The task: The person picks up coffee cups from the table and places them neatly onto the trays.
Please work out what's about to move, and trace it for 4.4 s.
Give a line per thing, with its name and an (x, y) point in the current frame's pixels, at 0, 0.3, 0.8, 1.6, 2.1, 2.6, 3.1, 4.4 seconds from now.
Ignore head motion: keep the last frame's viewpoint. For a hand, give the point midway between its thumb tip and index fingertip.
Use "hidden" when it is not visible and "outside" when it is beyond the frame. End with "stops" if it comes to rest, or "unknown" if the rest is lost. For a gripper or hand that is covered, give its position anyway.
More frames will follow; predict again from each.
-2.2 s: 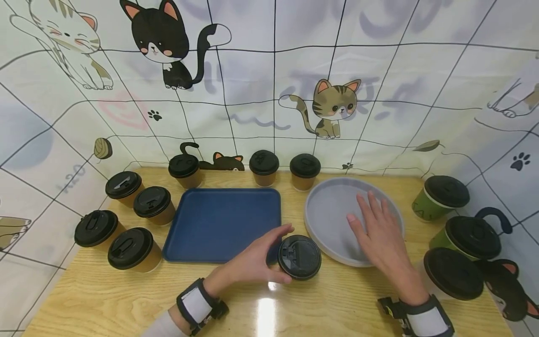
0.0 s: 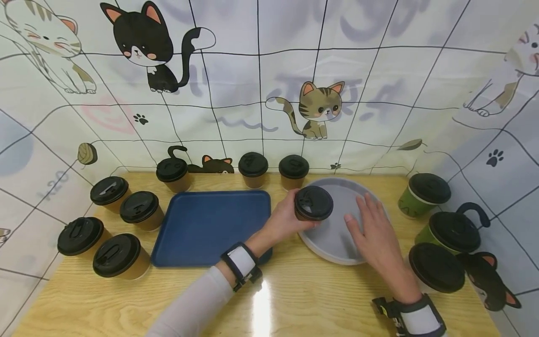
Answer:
brown paper cup with black lid: (312, 206) (312, 207) (294, 208) stops
white paper cup with black lid: (433, 268) (433, 268) (433, 268) (433, 268) (433, 268) (429, 269) (428, 268) (360, 189)
round gray tray: (344, 220) (344, 220) (344, 220) (328, 225) stops
left hand: (314, 207) (312, 205) (299, 209) (289, 209) (290, 210) (294, 213) stops

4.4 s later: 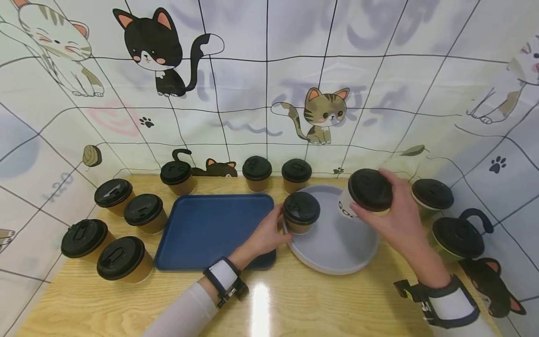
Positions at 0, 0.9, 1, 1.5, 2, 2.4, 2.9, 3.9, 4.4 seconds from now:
white paper cup with black lid: (365, 194) (333, 182) (330, 183) (323, 187) stops
right hand: (371, 188) (339, 176) (336, 177) (327, 184) (328, 185) (335, 184) (399, 185) (471, 222) (460, 229)

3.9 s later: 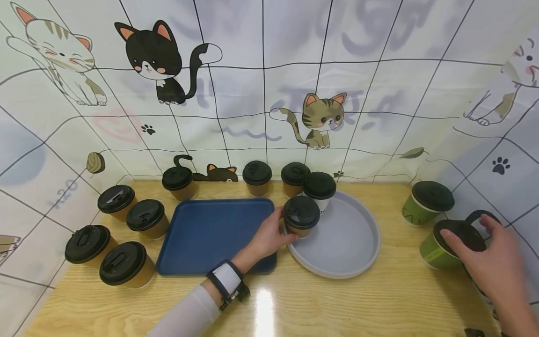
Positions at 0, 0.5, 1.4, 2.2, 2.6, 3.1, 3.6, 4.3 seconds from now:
green paper cup with black lid: (451, 244) (450, 243) (431, 223) (388, 199) (367, 195) (354, 198) (351, 199) (337, 192)
left hand: (298, 222) (298, 222) (298, 222) (298, 222) (298, 221) (298, 222) (297, 222) (292, 231)
right hand: (472, 224) (461, 232) (441, 216) (398, 190) (375, 186) (360, 192) (358, 191) (405, 193)

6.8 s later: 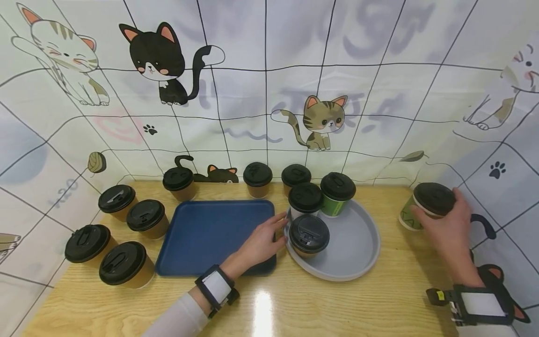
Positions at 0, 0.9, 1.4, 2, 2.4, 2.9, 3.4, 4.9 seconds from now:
green paper cup with black lid: (427, 206) (405, 204) (395, 205) (369, 212) (364, 216) (362, 219) (300, 222) (300, 222)
right hand: (441, 199) (422, 196) (411, 197) (381, 205) (376, 209) (378, 212) (396, 215) (400, 223)

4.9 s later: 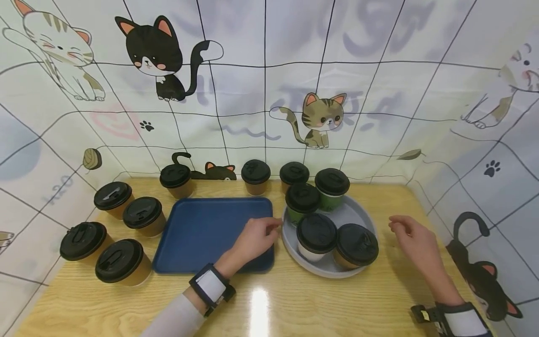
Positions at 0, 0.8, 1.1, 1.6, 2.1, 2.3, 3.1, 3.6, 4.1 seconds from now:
left hand: (283, 226) (282, 225) (279, 225) (282, 226) (277, 212) (279, 195) (295, 178) (296, 179) (296, 171)
right hand: (397, 220) (395, 236) (394, 236) (389, 245) (377, 244) stops

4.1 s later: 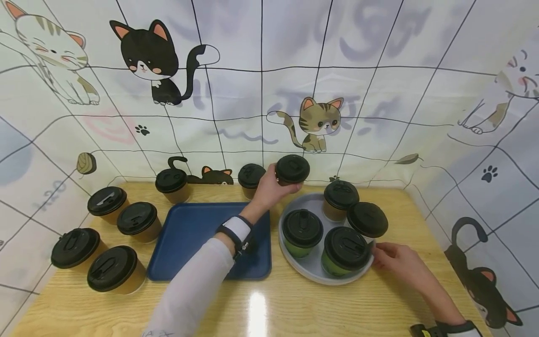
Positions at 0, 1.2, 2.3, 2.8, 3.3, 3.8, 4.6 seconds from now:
brown paper cup with black lid: (291, 173) (306, 192) (305, 199) stops
round gray tray: (327, 238) (327, 238) (327, 238) (327, 238) (328, 237) (350, 227) (363, 224)
left hand: (294, 176) (305, 190) (275, 204) (280, 230) (288, 233) (311, 229) (313, 223)
right hand: (375, 249) (374, 249) (375, 248) (376, 249) (379, 243) (398, 229) (419, 224)

